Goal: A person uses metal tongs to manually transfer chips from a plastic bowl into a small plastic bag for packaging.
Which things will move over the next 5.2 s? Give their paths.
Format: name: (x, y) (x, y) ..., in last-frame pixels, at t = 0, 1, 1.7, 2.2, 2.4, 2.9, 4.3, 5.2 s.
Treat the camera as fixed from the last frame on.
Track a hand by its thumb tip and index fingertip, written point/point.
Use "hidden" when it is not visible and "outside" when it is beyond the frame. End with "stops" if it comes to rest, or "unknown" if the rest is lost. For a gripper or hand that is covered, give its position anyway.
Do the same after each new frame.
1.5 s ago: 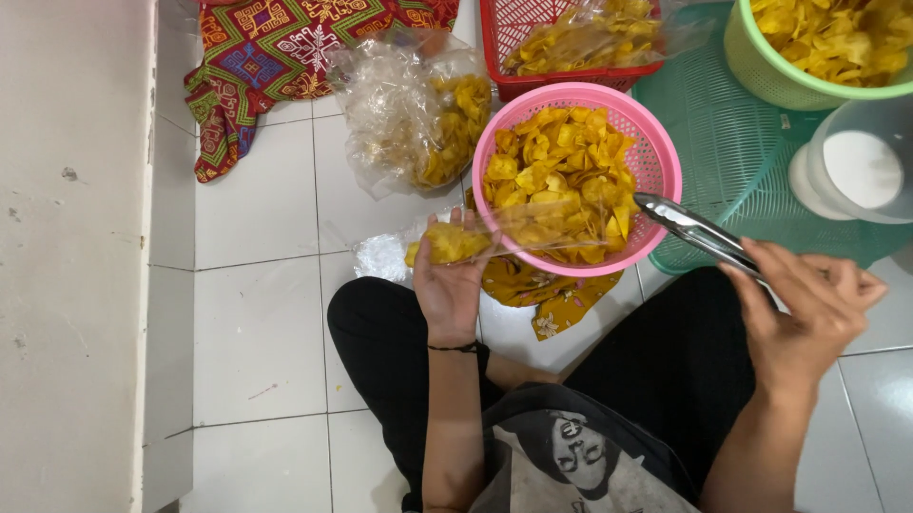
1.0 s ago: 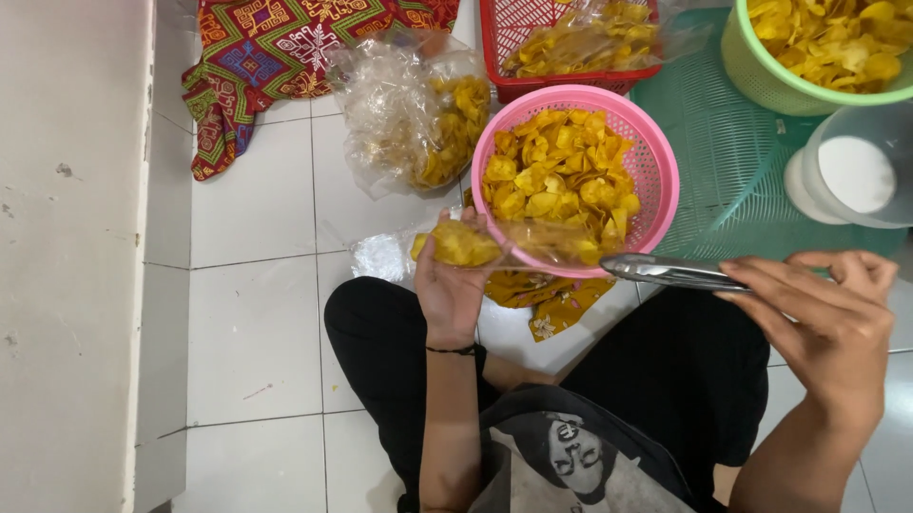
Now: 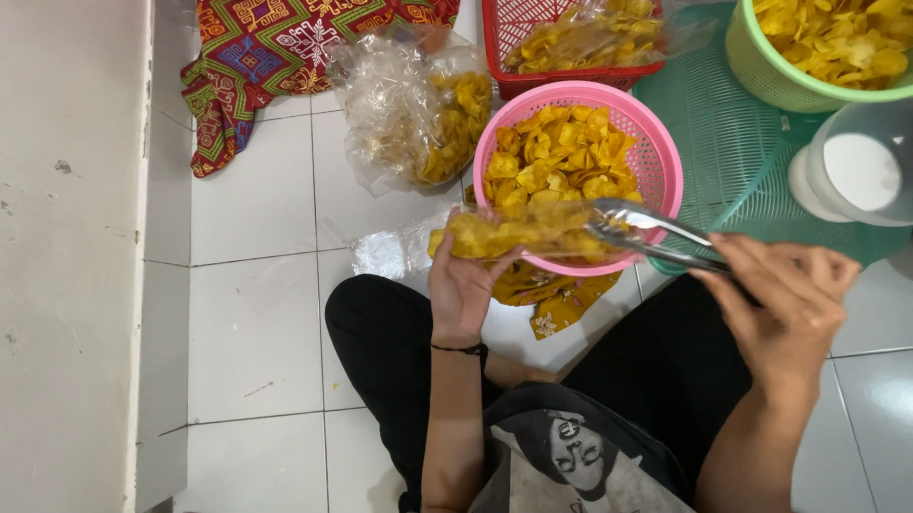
metal tongs: (671, 239) (655, 211) (730, 234) (670, 256) (634, 254) (617, 251) (613, 259) (707, 237)
small clear plastic bag of chips: (508, 234) (495, 234) (496, 236) (511, 240) (519, 243) (522, 246) (494, 235) (494, 235)
left hand: (451, 236)/(460, 204) (439, 237)/(442, 209) (441, 242)/(447, 213) (453, 240)/(470, 214) (464, 240)/(483, 216) (466, 238)/(479, 210) (431, 235)/(441, 215) (436, 242)/(442, 214)
right hand: (694, 276)/(714, 240) (666, 237)/(677, 204) (733, 267)/(770, 240) (696, 287)/(715, 259) (666, 280)/(674, 253) (652, 280)/(654, 244) (622, 274)/(625, 256) (729, 266)/(749, 244)

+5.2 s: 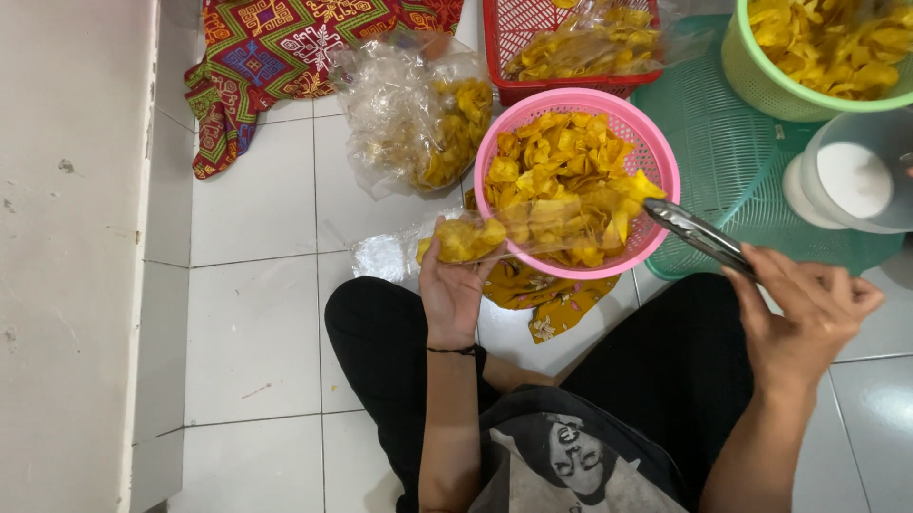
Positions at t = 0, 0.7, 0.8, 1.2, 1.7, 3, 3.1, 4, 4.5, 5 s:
metal tongs: (708, 238) (693, 272) (690, 271) (664, 267) (631, 265) (702, 218) (673, 222) (630, 223) (693, 219) (733, 236)
small clear plastic bag of chips: (495, 235) (492, 234) (493, 234) (505, 239) (527, 241) (499, 230) stops
yellow chip: (639, 188) (610, 235) (607, 234) (587, 231) (553, 235) hidden hidden hidden hidden hidden
yellow chip: hidden hidden hidden hidden hidden hidden hidden hidden (614, 185) (644, 198)
left hand: (437, 242)/(443, 214) (433, 242)/(435, 212) (435, 242)/(437, 211) (448, 241)/(451, 209) (468, 239)/(475, 208) (439, 242)/(448, 215) stops
right hand: (730, 266)/(750, 245) (732, 305)/(742, 277) (731, 305)/(741, 278) (702, 294)/(712, 272) (670, 284)/(674, 263) (716, 255)/(746, 223) (689, 251)/(705, 220) (640, 234)/(642, 220) (709, 245)/(730, 225) (758, 265)/(785, 250)

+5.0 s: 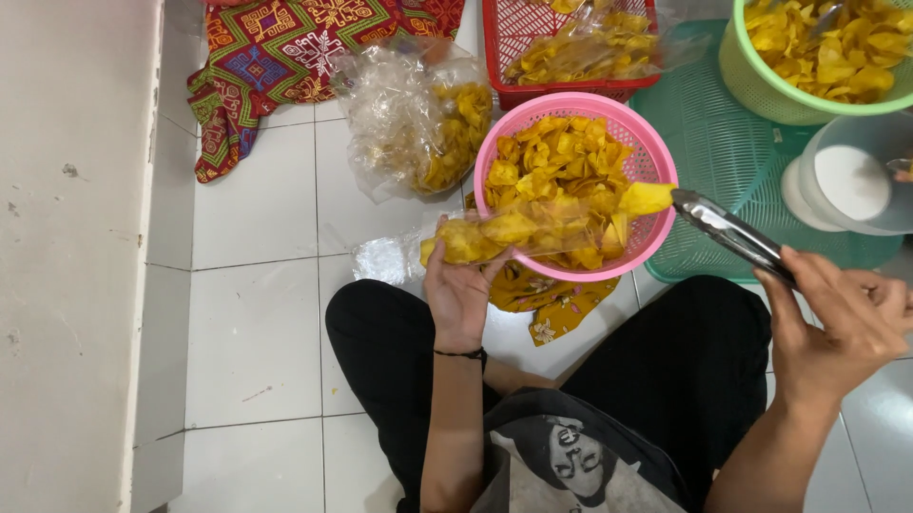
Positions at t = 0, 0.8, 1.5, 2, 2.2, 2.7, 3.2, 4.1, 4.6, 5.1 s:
metal tongs: (736, 237) (651, 252) (610, 253) (684, 230) (682, 229) (608, 239) (638, 243) (692, 262) (630, 254) (622, 259)
small clear plastic bag of chips: (499, 232) (511, 237) (526, 241) (497, 230) (495, 230) (498, 230) (498, 230) (499, 234) (522, 241) (526, 242)
yellow chip: (646, 198) (562, 229) (528, 232) hidden hidden hidden hidden hidden hidden hidden
yellow chip: hidden hidden hidden hidden hidden hidden hidden (608, 228) (545, 234) (538, 233)
left hand: (441, 242)/(447, 211) (454, 243)/(457, 209) (470, 241)/(474, 207) (439, 242)/(444, 212) (438, 243)/(442, 213) (436, 238)/(443, 214) (440, 243)/(444, 213) (443, 244)/(447, 211) (467, 240)/(470, 205) (476, 238)/(472, 200)
right hand: (761, 265)/(788, 250) (679, 280)/(693, 257) (634, 277)/(643, 249) (700, 263)/(724, 235) (701, 261)/(721, 231) (622, 256)/(618, 237) (655, 261)/(661, 237) (729, 297)/(742, 270) (662, 279)/(669, 255) (651, 287)/(657, 257)

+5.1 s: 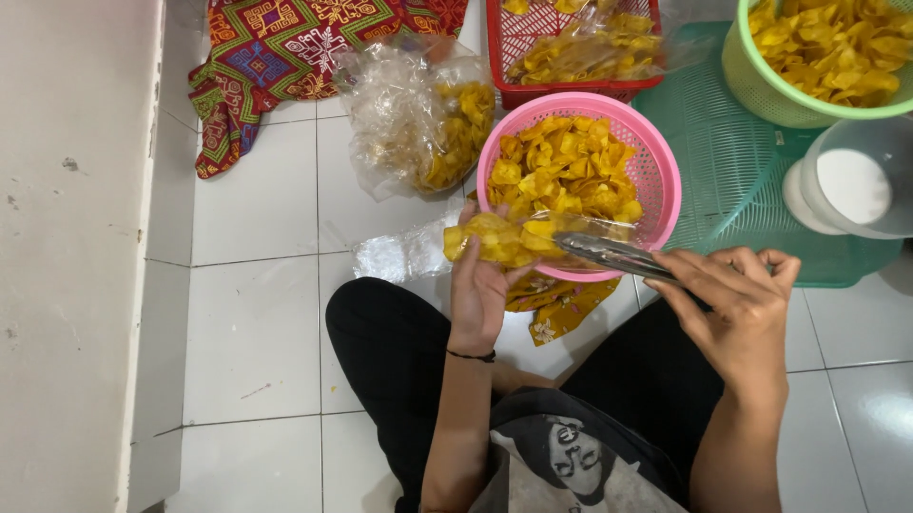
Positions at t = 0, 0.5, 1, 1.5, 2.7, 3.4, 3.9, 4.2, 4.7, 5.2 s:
metal tongs: (623, 258) (619, 255) (616, 255) (612, 253) (613, 248) (644, 247) (751, 243) (723, 264) (659, 254) (639, 250)
small clear plastic bag of chips: (528, 241) (532, 242) (533, 245) (537, 247) (520, 226) (515, 225) (515, 226) (517, 228) (526, 235) (533, 237)
yellow chip: hidden hidden hidden hidden hidden (568, 219) (661, 179) (624, 215) (559, 225) (543, 224)
left hand: (477, 236)/(473, 199) (494, 240)/(488, 202) (471, 236)/(491, 206) (462, 235)/(510, 218) (437, 231)/(468, 211) (439, 240)/(452, 209) (440, 241)/(452, 210) (441, 241)/(454, 211) (455, 240)/(467, 206) (467, 237)/(479, 200)
right hand: (653, 286)/(659, 256) (650, 282)/(653, 252) (653, 287)/(656, 252) (643, 278)/(649, 250) (617, 263)/(620, 248) (665, 269)/(667, 241) (760, 279)/(801, 251) (737, 308)/(770, 265) (677, 284)/(695, 248) (656, 282)/(670, 244)

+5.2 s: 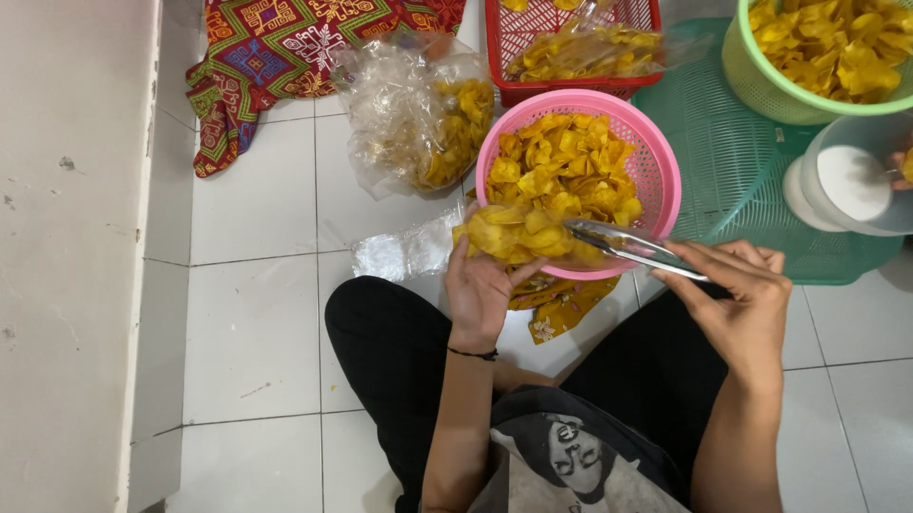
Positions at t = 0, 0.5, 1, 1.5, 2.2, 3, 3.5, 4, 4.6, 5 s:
metal tongs: (638, 249) (628, 252) (620, 252) (674, 245) (679, 232) (655, 228) (684, 216) (701, 208) (687, 206) (668, 208)
small clear plastic bag of chips: (532, 237) (529, 235) (529, 238) (511, 227) (497, 229) stops
left hand: (466, 237)/(478, 200) (460, 237)/(495, 210) (468, 239)/(503, 216) (442, 240)/(472, 224) (427, 241)/(460, 216) stops
right hand: (655, 282)/(669, 243) (641, 281)/(655, 245) (631, 280)/(644, 246) (682, 281)/(708, 241) (691, 256)/(710, 225) (669, 250)/(678, 221) (713, 227)/(711, 203) (736, 226)/(739, 200) (711, 238)/(720, 201) (681, 231)/(690, 199)

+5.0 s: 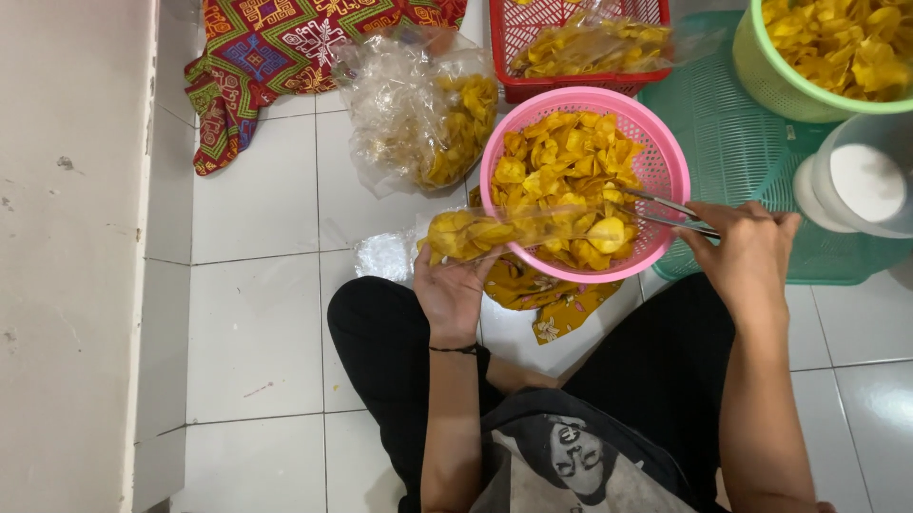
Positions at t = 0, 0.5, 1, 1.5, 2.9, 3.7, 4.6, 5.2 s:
metal tongs: (671, 212) (718, 220) (696, 245) (638, 255) (620, 233) (605, 228) stops
small clear plastic bag of chips: (499, 232) (498, 234) (509, 234) (523, 236) (516, 236) (549, 245) (564, 332) (746, 190)
left hand: (426, 246)/(457, 224) (428, 247)/(457, 226) (439, 246)/(472, 228) (450, 249)/(482, 227) (442, 248)/(465, 230) (474, 249)/(503, 226) (442, 259)/(434, 246) (439, 286)/(433, 250)
right hand: (684, 235)/(693, 204) (728, 250)/(750, 216) (710, 284)/(736, 246) (662, 283)/(673, 251) (631, 258)/(638, 228) (574, 308)/(607, 231) (573, 327)/(550, 329) (787, 191)/(781, 182)

